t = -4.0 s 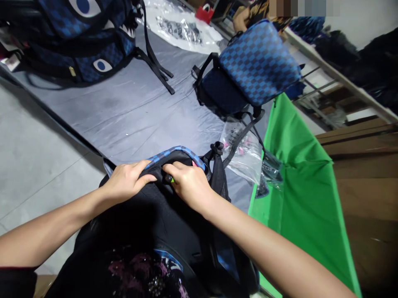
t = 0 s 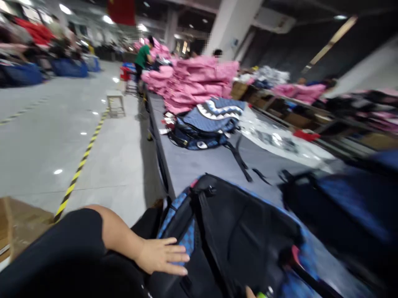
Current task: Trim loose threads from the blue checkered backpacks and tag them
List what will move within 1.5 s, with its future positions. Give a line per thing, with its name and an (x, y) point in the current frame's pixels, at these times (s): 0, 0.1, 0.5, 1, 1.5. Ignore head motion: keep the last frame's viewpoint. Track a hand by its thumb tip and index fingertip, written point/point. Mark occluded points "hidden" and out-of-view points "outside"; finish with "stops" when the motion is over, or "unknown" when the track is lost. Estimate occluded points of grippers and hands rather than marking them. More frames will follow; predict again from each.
blue checkered backpack with black back panel: (233, 244) (226, 262) (211, 249) (214, 253) (221, 242)
left hand: (153, 268)/(184, 277) (155, 271)/(179, 286) (273, 295)/(268, 274) (269, 248)/(262, 230) (253, 279)/(257, 265)

